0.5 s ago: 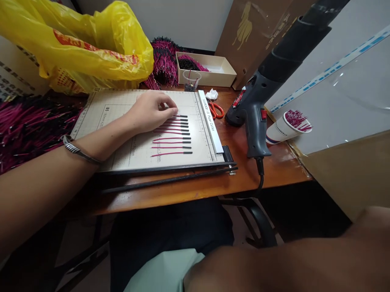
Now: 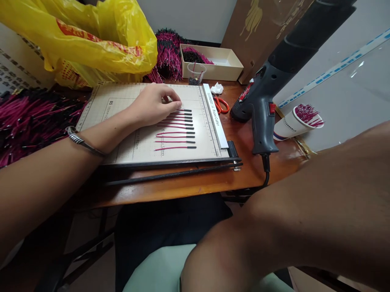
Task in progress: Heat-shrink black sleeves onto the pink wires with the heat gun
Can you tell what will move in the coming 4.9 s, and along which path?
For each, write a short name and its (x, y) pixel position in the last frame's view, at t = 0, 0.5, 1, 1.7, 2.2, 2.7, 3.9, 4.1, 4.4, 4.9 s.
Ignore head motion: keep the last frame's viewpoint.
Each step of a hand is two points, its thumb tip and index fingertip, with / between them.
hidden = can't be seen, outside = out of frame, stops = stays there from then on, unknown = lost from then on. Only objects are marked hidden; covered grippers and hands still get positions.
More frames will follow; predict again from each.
black heat gun: (275, 75) (275, 75) (283, 66) (292, 53) outside hidden outside outside hidden outside
left hand: (179, 103)/(179, 106) (181, 103)/(180, 109) (181, 103)/(181, 109) (179, 100)/(179, 107) (166, 91)/(162, 89) (153, 84)/(151, 86) (157, 86)/(152, 99) (159, 88)/(152, 100) (166, 99)/(160, 100) (168, 103)/(164, 92)

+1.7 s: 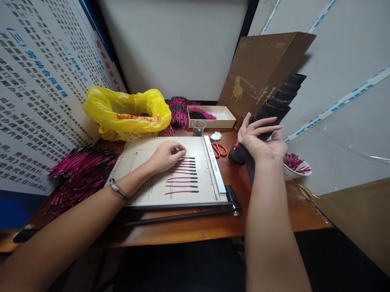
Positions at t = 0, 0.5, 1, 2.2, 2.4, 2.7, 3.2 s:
black heat gun: (263, 122) (270, 114) (286, 57) (251, 72) (247, 74) (242, 77) (238, 77)
left hand: (184, 151)/(184, 155) (175, 143)/(172, 141) (166, 139)/(164, 139) (169, 142)/(164, 150) (170, 144)/(165, 150) (175, 151)/(170, 150) (176, 153)/(173, 143)
right hand: (255, 135)/(243, 127) (262, 96)/(249, 118) (222, 92)/(234, 92) (227, 74)/(218, 76) unknown

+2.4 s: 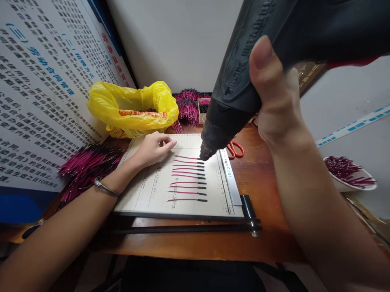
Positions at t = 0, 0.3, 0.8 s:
black heat gun: (285, 34) (276, 40) (268, 43)
left hand: (175, 142)/(170, 150) (181, 150)/(176, 149) (182, 153)/(180, 141)

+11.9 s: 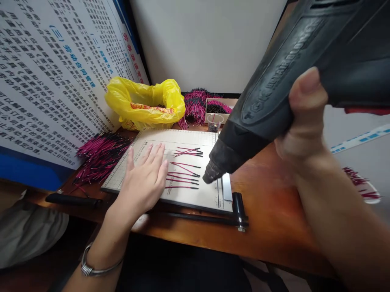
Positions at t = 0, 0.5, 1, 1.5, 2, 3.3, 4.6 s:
black heat gun: hidden (325, 95) (299, 93) (287, 121) (291, 126) stops
bunch of pink wires with black sleeves: (184, 169) (184, 169) (184, 169) (184, 169) (187, 171) (186, 177) (187, 177)
left hand: (164, 160)/(164, 145) (271, 183)/(266, 192) (285, 178)/(266, 190) (183, 144)/(176, 150) (186, 154)/(188, 156) (189, 165)/(190, 166) (184, 184)/(183, 176)

